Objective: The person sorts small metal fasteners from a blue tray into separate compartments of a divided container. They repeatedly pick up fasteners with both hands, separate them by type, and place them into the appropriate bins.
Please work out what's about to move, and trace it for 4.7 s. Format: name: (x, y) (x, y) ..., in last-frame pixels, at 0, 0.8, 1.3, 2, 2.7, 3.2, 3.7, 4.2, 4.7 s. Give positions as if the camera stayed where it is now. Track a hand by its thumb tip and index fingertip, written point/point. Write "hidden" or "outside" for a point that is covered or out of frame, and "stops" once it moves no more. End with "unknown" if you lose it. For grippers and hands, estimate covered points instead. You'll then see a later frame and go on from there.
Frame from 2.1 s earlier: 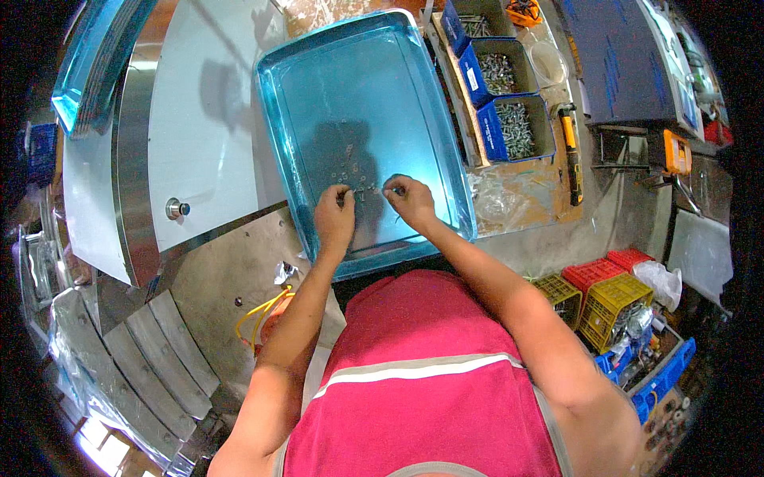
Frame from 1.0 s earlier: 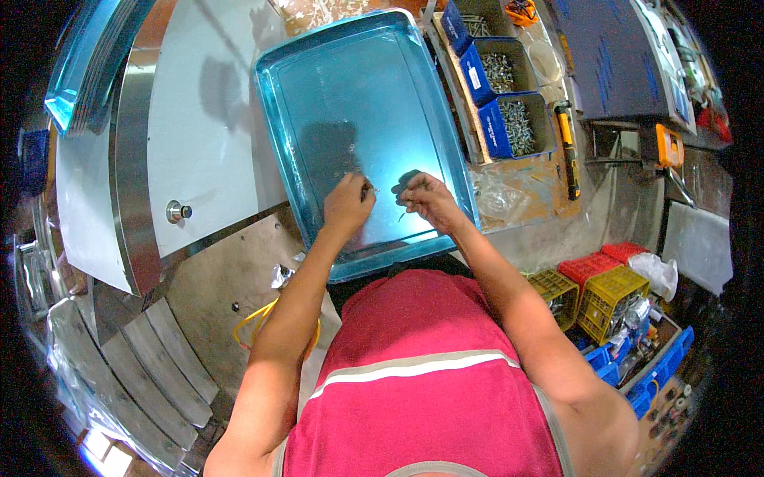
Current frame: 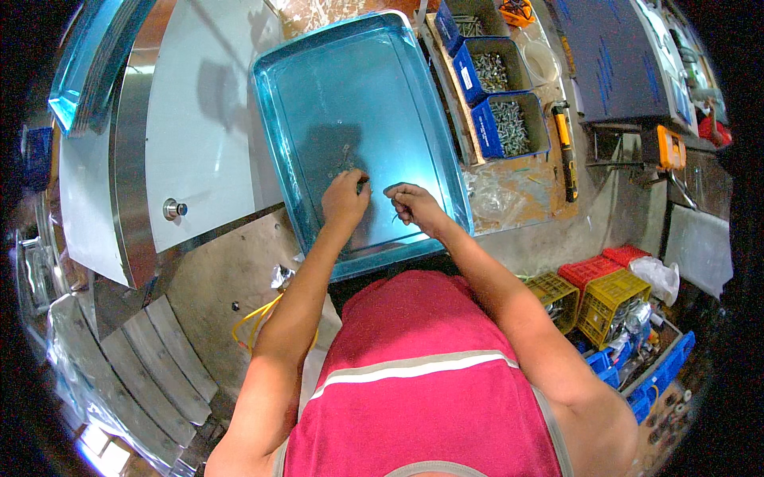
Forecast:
bunch of small metal screws: (399, 207) (393, 201) (388, 191) (392, 198) (393, 194) (402, 198) (431, 190) (515, 83) hidden
left hand: (368, 186)/(364, 179) (384, 196)/(385, 181) (389, 193)/(382, 183) (393, 207)/(384, 199) (395, 205)/(388, 192) (404, 207)/(396, 193) (413, 197)/(403, 183) (458, 140)/(451, 140) (480, 154)/(479, 142)
right hand: (395, 194)/(387, 196) (384, 187)/(378, 192) (389, 182)/(383, 190) (391, 199)/(393, 208) (392, 194)/(393, 203) (401, 194)/(396, 200) (428, 184)/(428, 192) (520, 78)/(507, 83) (479, 120)/(451, 123)

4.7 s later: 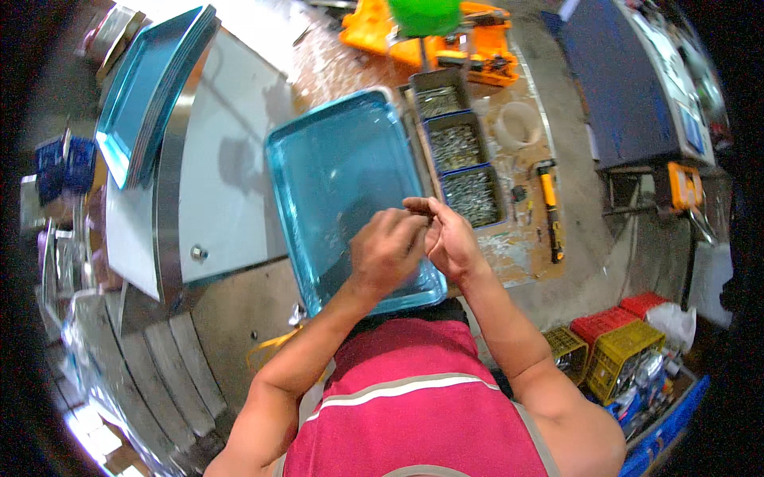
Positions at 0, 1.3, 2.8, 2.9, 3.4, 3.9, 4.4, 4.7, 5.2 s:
left hand: (422, 232)/(419, 223) (333, 212)/(332, 207) outside (374, 1)/outside (306, 224)/(305, 219) (337, 243)/(334, 239) (333, 236)/(331, 233) (336, 230)/(338, 226) (343, 231)/(340, 228)
right hand: (435, 198)/(408, 202) (350, 216)/(354, 213) outside outside outside (358, 240)/(359, 232) (356, 231)/(354, 224) (354, 231)/(354, 226) (367, 228)/(361, 236)

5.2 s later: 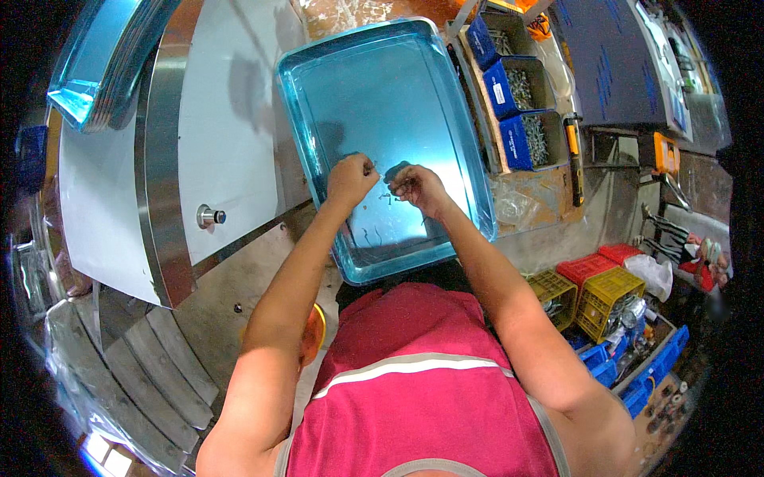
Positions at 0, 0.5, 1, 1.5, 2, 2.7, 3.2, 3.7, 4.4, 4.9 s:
bunch of small silver nuts and bolts: (402, 186) (393, 179) (398, 187) (404, 196) (410, 196) (412, 186) (488, 162) (531, 128) (446, 195) hidden
left hand: (375, 173)/(369, 170) (366, 193)/(360, 189) (367, 194)/(363, 185) (393, 195)/(388, 191) (368, 183)/(367, 177) (384, 187)/(383, 181) (384, 186)/(382, 181) (385, 185)/(382, 179) (409, 192)/(403, 182) (373, 216)/(368, 209)
right hand: (405, 168)/(399, 178) (385, 180)/(387, 178) (381, 179)/(385, 175) (404, 179)/(395, 190) (406, 198)/(407, 196) (401, 188)/(402, 186) (470, 150)/(467, 151) (562, 118)/(532, 103) (451, 173)/(431, 177) (409, 204)/(404, 208)

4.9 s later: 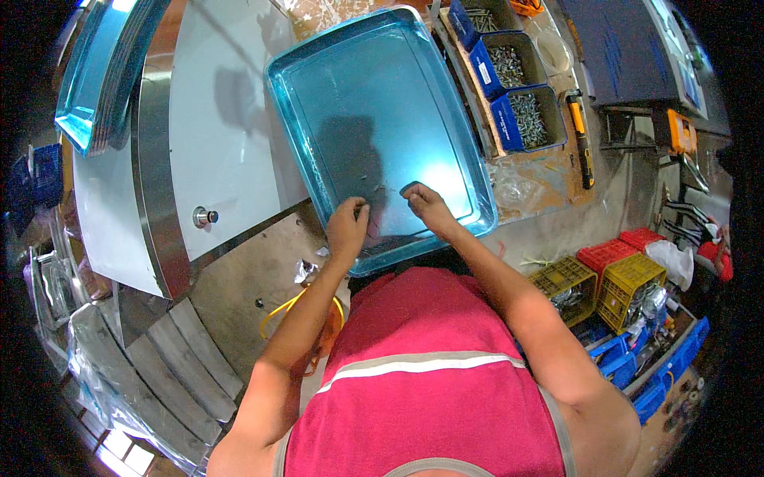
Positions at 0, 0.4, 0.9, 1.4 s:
left hand: (370, 207)/(365, 201) (376, 192)/(370, 185) (380, 190)/(381, 187) (398, 170)/(395, 164)
right hand: (407, 193)/(403, 198) (392, 194)/(397, 189) (407, 190)/(410, 191) (516, 119)/(514, 122)

